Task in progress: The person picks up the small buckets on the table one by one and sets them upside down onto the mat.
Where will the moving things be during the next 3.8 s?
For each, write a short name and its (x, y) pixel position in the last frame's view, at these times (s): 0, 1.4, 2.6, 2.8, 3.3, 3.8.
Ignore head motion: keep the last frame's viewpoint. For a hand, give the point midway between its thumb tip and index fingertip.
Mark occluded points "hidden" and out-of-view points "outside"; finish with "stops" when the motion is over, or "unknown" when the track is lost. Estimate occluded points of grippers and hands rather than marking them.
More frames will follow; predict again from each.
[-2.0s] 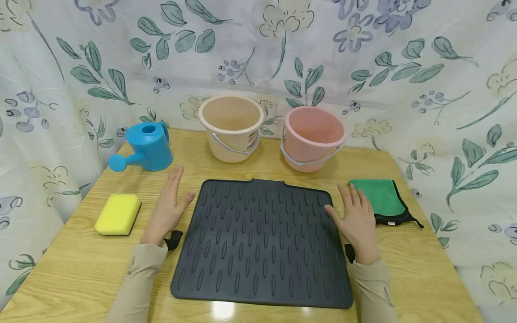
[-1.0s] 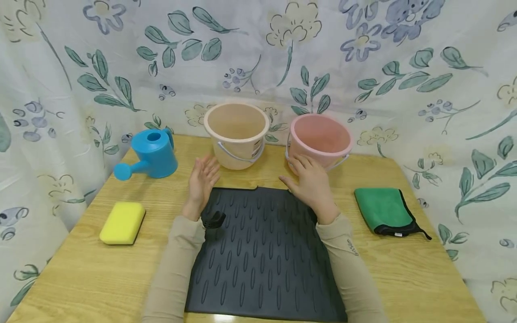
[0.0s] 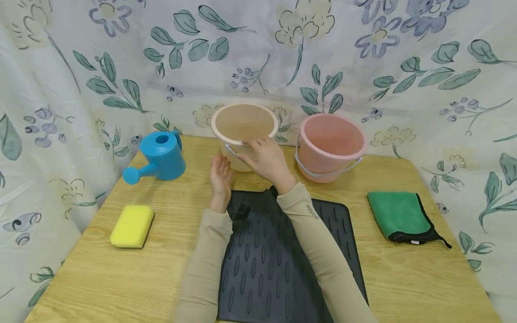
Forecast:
beige plastic bucket: (245, 135) (248, 133) (252, 128) (245, 126) (255, 130) (258, 141)
left hand: (211, 155) (217, 152) (211, 141) (208, 140) (232, 131) (252, 140)
right hand: (235, 149) (228, 144) (254, 126) (265, 124) (284, 135) (290, 145)

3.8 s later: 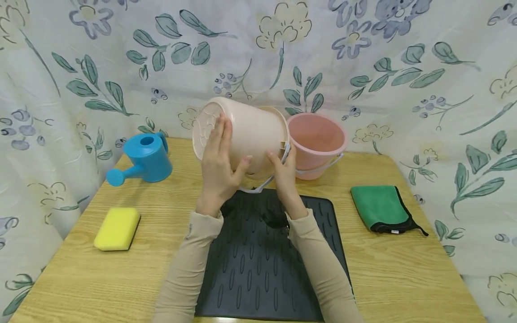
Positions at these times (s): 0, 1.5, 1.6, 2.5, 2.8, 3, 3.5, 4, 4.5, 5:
beige plastic bucket: (241, 138) (225, 168) (224, 171) (225, 198) (225, 203) (224, 207) (222, 212) (222, 214) stops
left hand: (233, 136) (256, 181) (254, 182) (253, 198) (255, 203) (254, 206) (250, 214) (250, 219) (253, 226) (267, 234)
right hand: (273, 142) (249, 186) (246, 189) (242, 224) (241, 230) (241, 233) (248, 236) (251, 245) (259, 254) (275, 244)

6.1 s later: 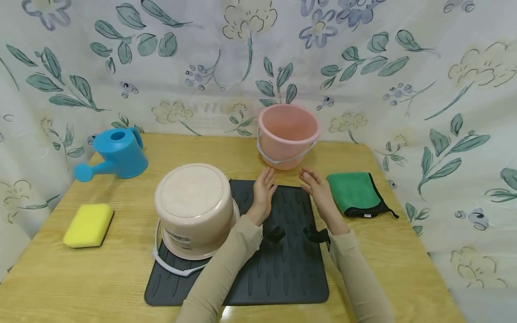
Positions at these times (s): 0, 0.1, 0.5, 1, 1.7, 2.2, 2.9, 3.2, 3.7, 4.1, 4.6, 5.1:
pink plastic bucket: (288, 136) (288, 136) (288, 136) (286, 135) (286, 137) (291, 129) (291, 127) (306, 125) (302, 127) (295, 137) (292, 146) (293, 150)
left hand: (262, 167) (261, 165) (260, 155) (262, 149) (261, 152) (262, 143) (264, 130) (281, 124) (306, 129) (311, 137) unknown
right hand: (298, 170) (297, 162) (287, 145) (275, 140) (272, 141) (280, 134) (307, 136) (324, 139) (320, 148) (315, 158) (315, 167) (319, 173)

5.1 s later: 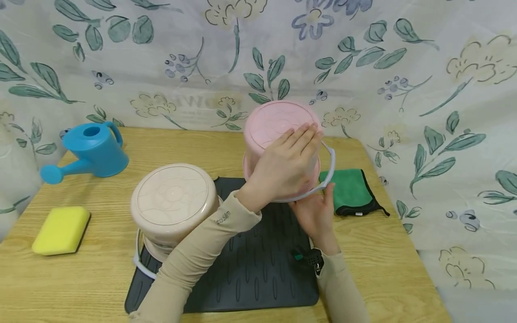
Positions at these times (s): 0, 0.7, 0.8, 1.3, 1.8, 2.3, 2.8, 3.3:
pink plastic bucket: (284, 149) (278, 175) (277, 178) (288, 175) (273, 191) (271, 204) (272, 209) (272, 210)
left hand: (312, 151) (309, 195) (308, 202) (309, 210) (290, 207) (289, 217) (293, 225) (294, 230)
right hand: (311, 174) (297, 200) (295, 205) (301, 212) (300, 222) (294, 238) (290, 251) (288, 258)

